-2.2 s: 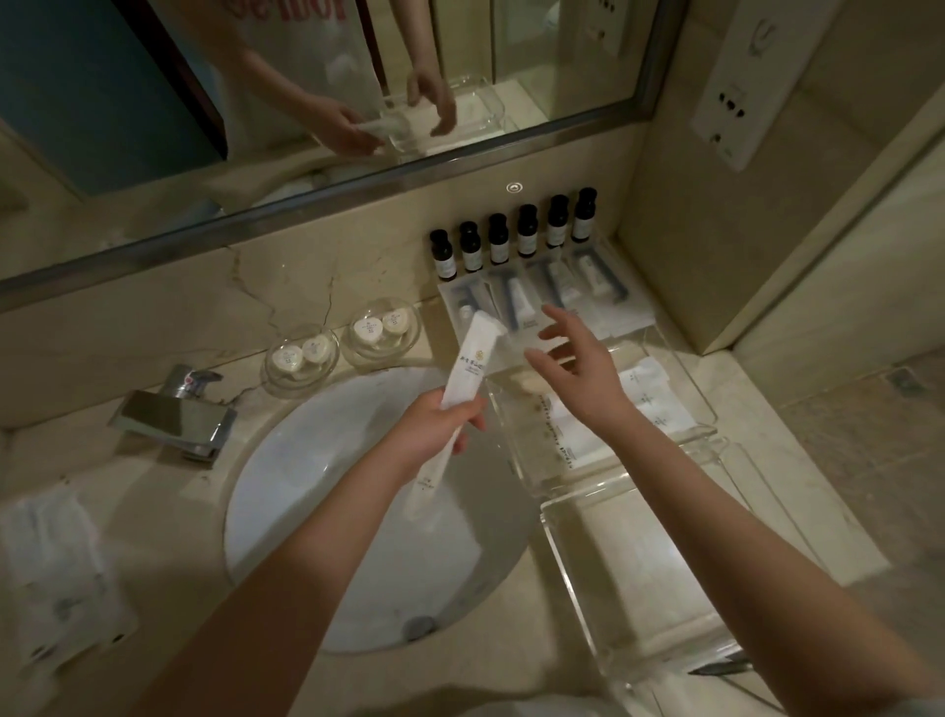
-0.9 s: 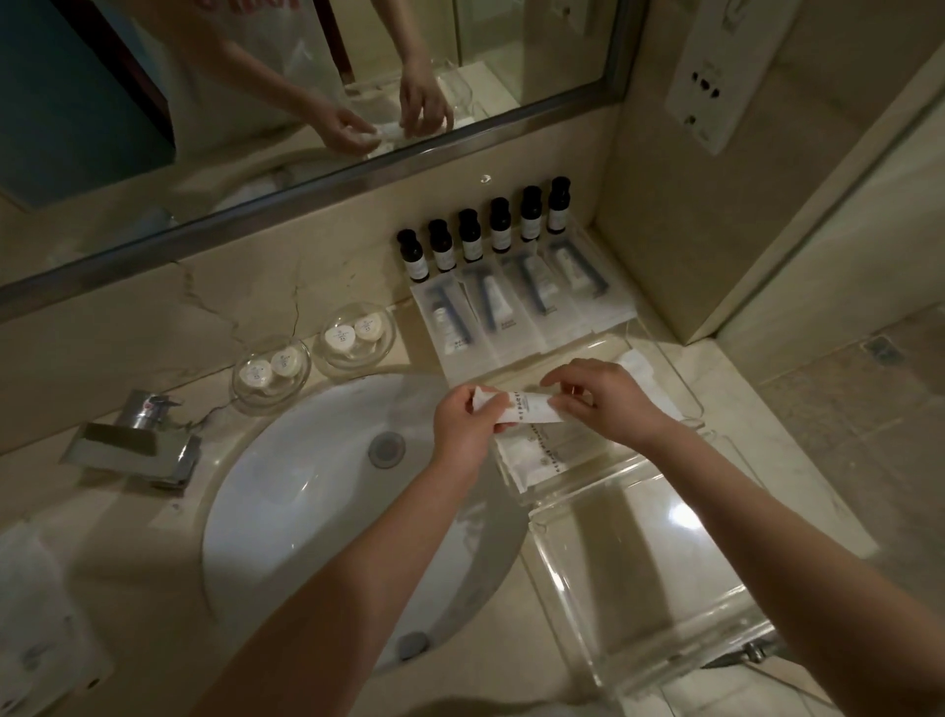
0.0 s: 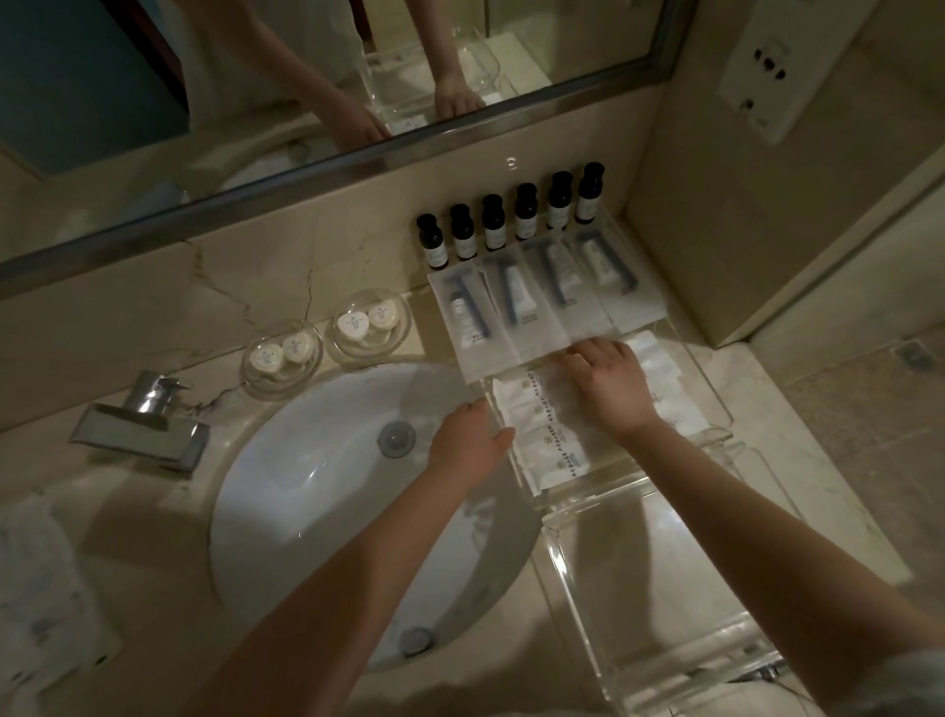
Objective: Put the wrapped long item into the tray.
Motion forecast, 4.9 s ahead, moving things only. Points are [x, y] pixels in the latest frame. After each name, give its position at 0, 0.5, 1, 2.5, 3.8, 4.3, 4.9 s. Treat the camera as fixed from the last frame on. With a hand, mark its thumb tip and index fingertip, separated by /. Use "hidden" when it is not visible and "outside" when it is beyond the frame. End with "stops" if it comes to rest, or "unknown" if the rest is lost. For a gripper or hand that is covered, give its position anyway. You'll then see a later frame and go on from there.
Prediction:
long white wrapped packet: hidden hidden hidden [44, 554] [503, 536] [653, 539] [652, 524]
long white wrapped packet: hidden hidden hidden outside [402, 452] [468, 446] [524, 454]
left hand: [509, 426]/[485, 414] [512, 429]/[485, 413] [430, 440]/[410, 425] outside [396, 511]/[403, 511] [456, 492]/[465, 517] [501, 501]/[505, 522]
right hand: [571, 398]/[560, 367] [547, 407]/[556, 359] [504, 429]/[506, 389] [83, 587]/[101, 572] [514, 550]/[496, 511] [655, 559]/[636, 521] [626, 539]/[663, 495]

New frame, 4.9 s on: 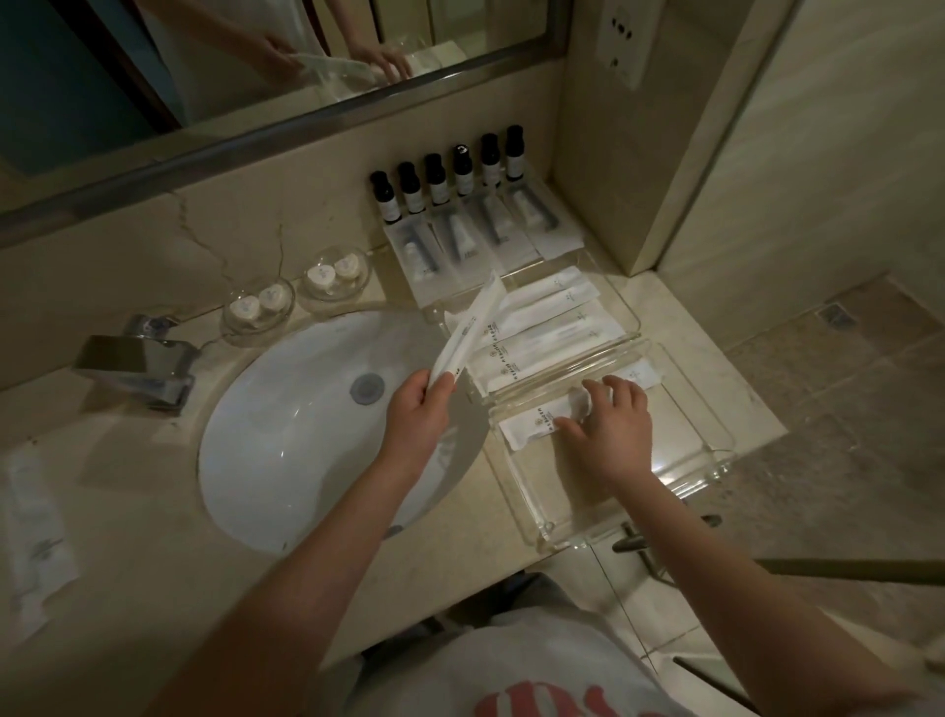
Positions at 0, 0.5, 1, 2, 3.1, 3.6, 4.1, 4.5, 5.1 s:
long white wrapped packet: [462, 339] [554, 393] [523, 378] [597, 436] [596, 423] stops
left hand: [445, 376]/[450, 392] [506, 426]/[511, 417] [533, 378]/[539, 371] [545, 446]/[548, 433] [539, 492]/[528, 470] [513, 496]/[527, 469] [531, 495]/[525, 467] [493, 437]/[492, 414] [135, 515]/[116, 495]
right hand: [557, 419]/[587, 385] [577, 356]/[584, 351] [582, 337]/[571, 337] [654, 384]/[652, 379] [614, 441]/[620, 423] [595, 416]/[601, 381] [577, 421]/[591, 384] [542, 416]/[555, 378] [209, 491]/[205, 458]

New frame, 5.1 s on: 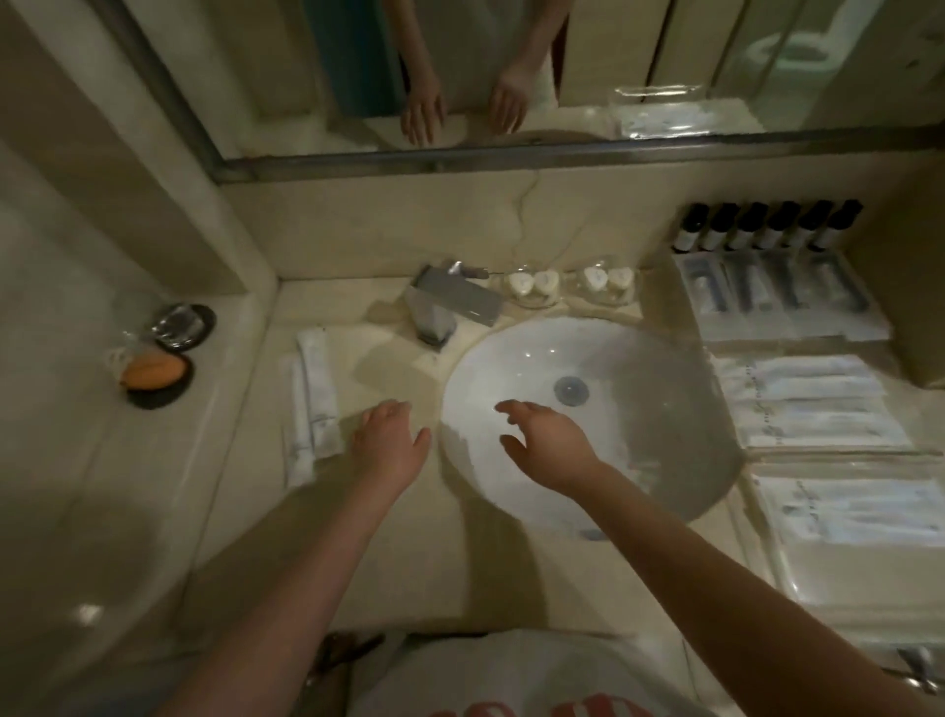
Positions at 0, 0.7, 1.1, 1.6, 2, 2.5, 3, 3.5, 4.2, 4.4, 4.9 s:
long white wrapped packet: [320, 392] [296, 376] [311, 382] [409, 364] [596, 398] [878, 480] [939, 550] [938, 571] outside stops
long white wrapped packet: [297, 421] [267, 402] [254, 409] [360, 345] [564, 341] [806, 408] [849, 417] [847, 428] [846, 430] [907, 493] outside
left hand: [425, 425]/[404, 402] [288, 436]/[270, 434] [276, 426]/[263, 428] [408, 372]/[404, 366] [584, 387]/[576, 384] [789, 453]/[777, 450] [817, 449]/[809, 462] [814, 461]/[802, 472] [823, 455]/[839, 472] [871, 524]/[879, 538] [871, 595]/[853, 545]
right hand: [503, 432]/[497, 402] [305, 420]/[324, 384] [334, 402]/[341, 401] [423, 414]/[421, 415] [595, 439]/[589, 420] [856, 412]/[861, 426] outside [887, 558]/[892, 525] [882, 500]/[884, 493] [933, 441]/[922, 452] outside

